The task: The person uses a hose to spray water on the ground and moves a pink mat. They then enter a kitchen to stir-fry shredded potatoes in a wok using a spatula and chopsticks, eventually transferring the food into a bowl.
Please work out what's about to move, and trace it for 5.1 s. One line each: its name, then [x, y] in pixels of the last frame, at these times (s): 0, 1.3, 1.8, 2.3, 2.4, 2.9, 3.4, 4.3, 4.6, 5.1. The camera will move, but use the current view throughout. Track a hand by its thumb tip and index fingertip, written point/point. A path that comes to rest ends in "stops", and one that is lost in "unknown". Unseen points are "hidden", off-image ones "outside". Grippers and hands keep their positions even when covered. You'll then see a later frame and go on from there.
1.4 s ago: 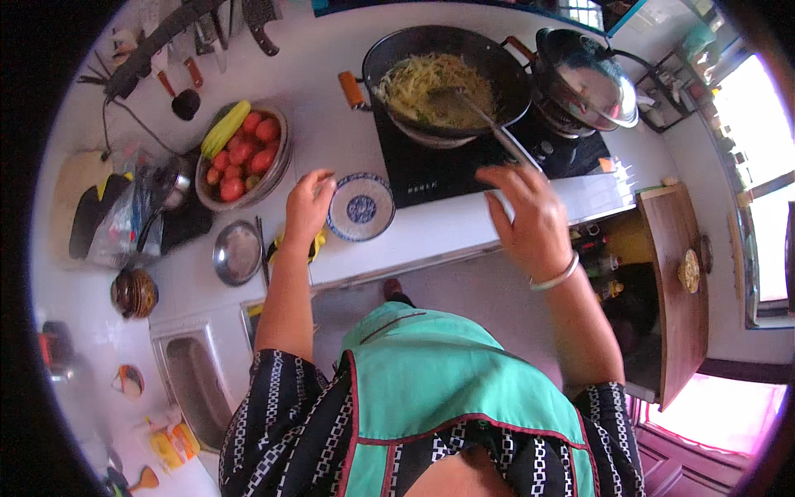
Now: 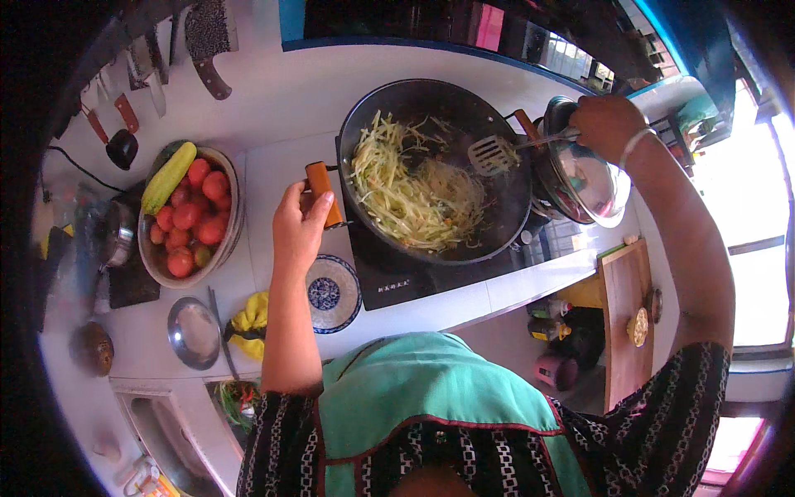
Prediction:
metal slotted spatula: [537, 143] [505, 170] [486, 175] [476, 169] [505, 172] [535, 174] [518, 169] [486, 150] [538, 152] [517, 214]
black wok with wooden handles: [436, 171] [437, 174] [437, 176] [436, 176] [441, 174] [441, 174] [435, 175] [434, 175] [422, 177] [418, 177]
shredded potatoes: [412, 189] [407, 182] [411, 173] [418, 175] [422, 174] [448, 181] [425, 175] [416, 192] [407, 194] [397, 196]
right hand: [586, 134]/[585, 125] [568, 159]/[568, 151] [549, 165]/[560, 168] [533, 162]/[545, 173] [555, 167]/[568, 178] [568, 183]/[572, 189] [578, 175]/[560, 149] [547, 125]/[539, 116] [584, 119]/[575, 106] [581, 181]/[589, 178]

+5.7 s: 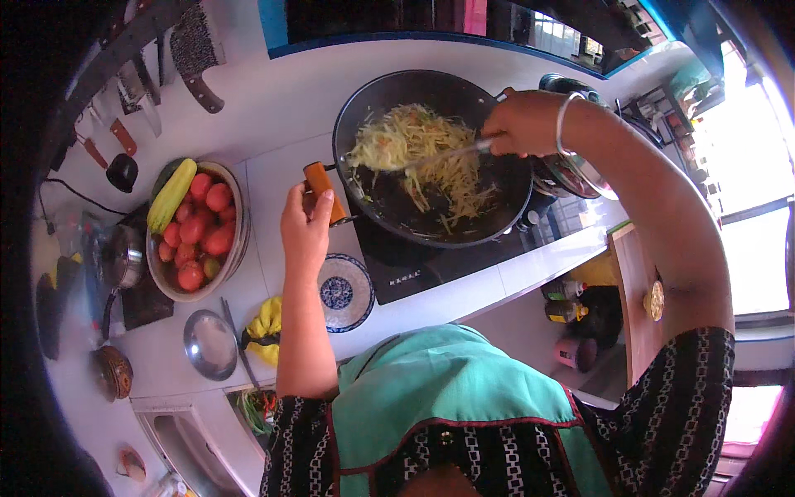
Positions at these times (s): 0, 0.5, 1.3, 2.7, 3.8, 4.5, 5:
metal slotted spatula: [447, 154] [510, 161] [474, 129] [480, 176] [489, 241] stops
pair of dark chopsticks: [237, 342] [237, 342] [237, 342] [237, 342] [237, 342] [252, 343] [354, 362]
shredded potatoes: [420, 158] [429, 152] [410, 174] [422, 168] stops
left hand: [328, 191]/[316, 185] [329, 189]/[315, 183] [324, 197]/[312, 190] [335, 183]/[320, 179] [311, 363]/[306, 358] [268, 367]/[273, 369] [365, 410]/[380, 409]
right hand: [498, 150]/[507, 148] [546, 130]/[530, 122] [547, 131]/[537, 119] [512, 207]/[509, 191] [342, 393]/[335, 386] [292, 382]/[281, 369] [364, 393]/[351, 387]

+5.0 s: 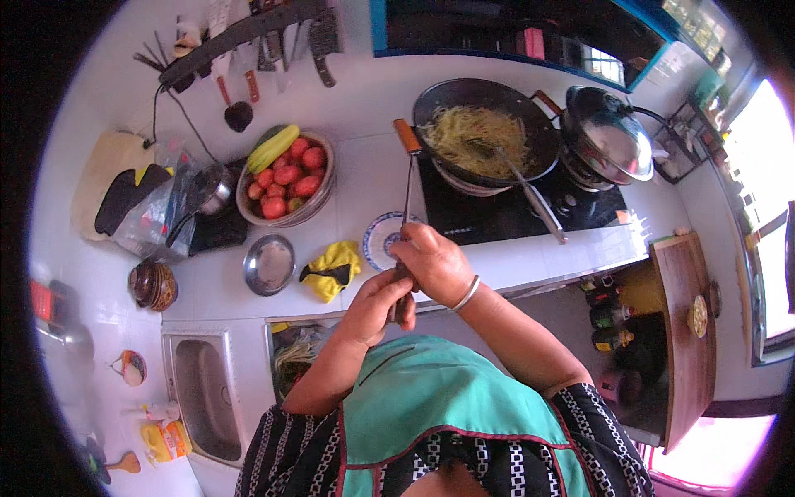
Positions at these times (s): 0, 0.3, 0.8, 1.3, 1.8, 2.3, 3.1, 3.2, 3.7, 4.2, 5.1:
pair of dark chopsticks: [406, 224] [609, 196] [568, 113] [514, 94] [555, 91] [551, 93] [442, 91] [401, 157] [324, 294] [310, 249] [309, 248]
left hand: [403, 275]/[415, 288] [463, 219]/[471, 227] [455, 147]/[464, 148] [469, 124]/[476, 128] [473, 123]/[479, 126] [459, 136]/[464, 137] [412, 155]/[447, 161] [405, 194]/[429, 193] [335, 316]/[335, 316] [315, 270]/[311, 262] [383, 267]/[382, 252]
right hand: [406, 263]/[397, 249] [574, 164]/[567, 154] [555, 109]/[551, 112] [507, 98]/[520, 103] [555, 81]/[551, 91] [560, 60]/[557, 71] [461, 179]/[450, 162] [426, 224]/[414, 212] [411, 335]/[396, 325] [380, 340]/[375, 328] [455, 301]/[451, 294]

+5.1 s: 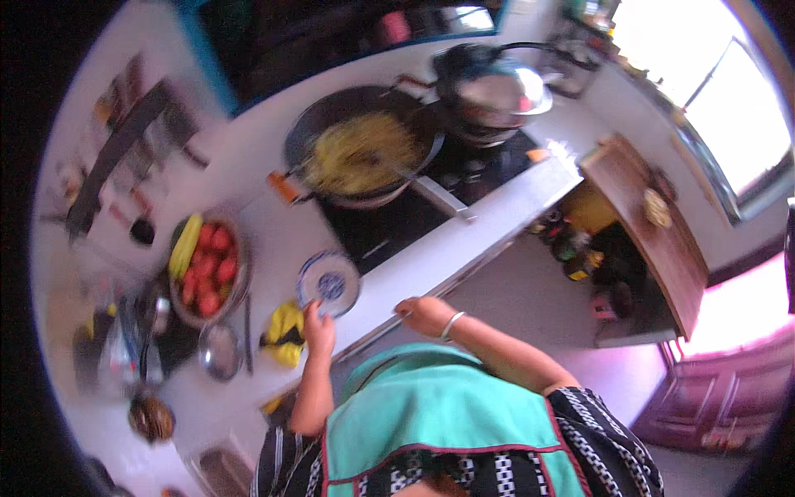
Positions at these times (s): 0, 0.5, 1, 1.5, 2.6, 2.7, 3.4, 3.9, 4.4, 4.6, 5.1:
left hand: [326, 315]/[319, 302] [330, 258]/[332, 241] [343, 272]/[350, 259] [348, 278]/[356, 266] [353, 271]/[361, 260] [351, 272]/[359, 260] [348, 275]/[354, 262] [353, 293]/[357, 279] [342, 307]/[347, 294] stops
right hand: [404, 316]/[398, 311] [445, 272]/[437, 262] [469, 289]/[459, 292] [472, 291]/[461, 293] [470, 291]/[460, 293] [467, 292]/[458, 294] [465, 290]/[454, 292] [468, 292]/[460, 294] [456, 290]/[448, 294] stops

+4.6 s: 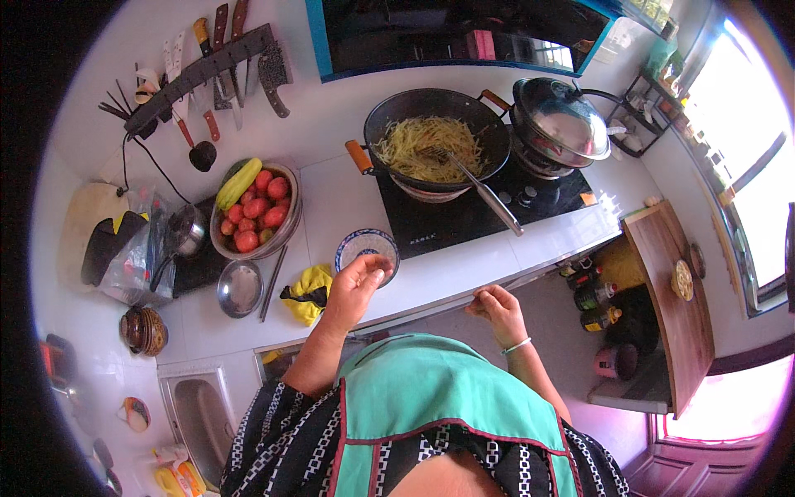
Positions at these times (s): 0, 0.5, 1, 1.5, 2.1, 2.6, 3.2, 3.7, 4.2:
left hand: [382, 273]/[388, 263] [382, 269]/[389, 261] [368, 265]/[375, 256] [360, 263]/[367, 253] [370, 268]/[376, 259] [402, 285]/[408, 275] [417, 228]/[422, 219] [434, 221]/[436, 212] [463, 221]/[461, 215]
right hand: [484, 293]/[476, 295] [483, 290]/[474, 292] [468, 289]/[460, 291] [457, 286]/[450, 288] [463, 290]/[456, 292] [486, 297]/[478, 300] [496, 246]/[490, 250] [501, 203]/[495, 206] [505, 203]/[498, 207]

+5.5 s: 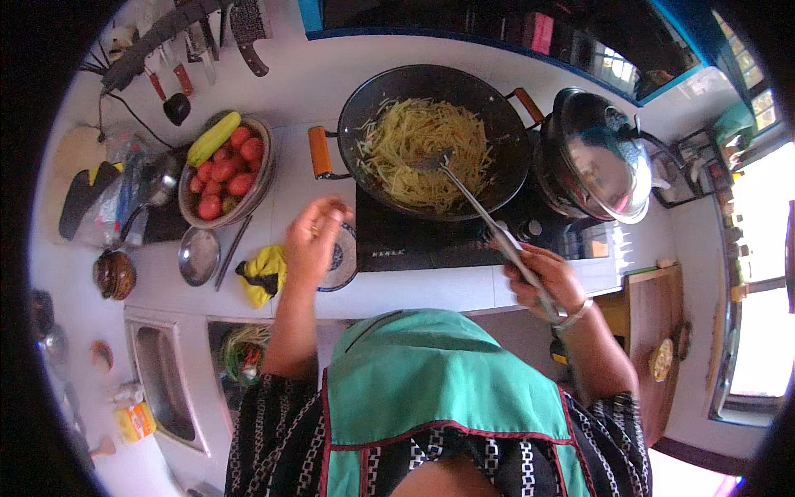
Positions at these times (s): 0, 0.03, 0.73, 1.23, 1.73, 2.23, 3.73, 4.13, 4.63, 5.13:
metal slotted spatula: [491, 224] [502, 223] [516, 124] [507, 112] [494, 172] [462, 166] [511, 131] [474, 117] [471, 127] [467, 128]
shredded potatoes: [425, 153] [425, 153] [421, 151] [408, 155] [397, 153] [409, 131] [390, 138] [397, 150] [392, 135] [410, 131]
left hand: [336, 213]/[340, 203] [326, 204]/[329, 194] [329, 159]/[313, 138] stops
right hand: [526, 248]/[502, 243] [536, 250]/[515, 239] [569, 132]/[550, 125] [586, 109]/[564, 102] [566, 136]/[552, 135] [550, 143]/[530, 141] [583, 88]/[561, 87] [509, 83]/[513, 77] [546, 102]/[539, 104] [534, 124]/[523, 120]

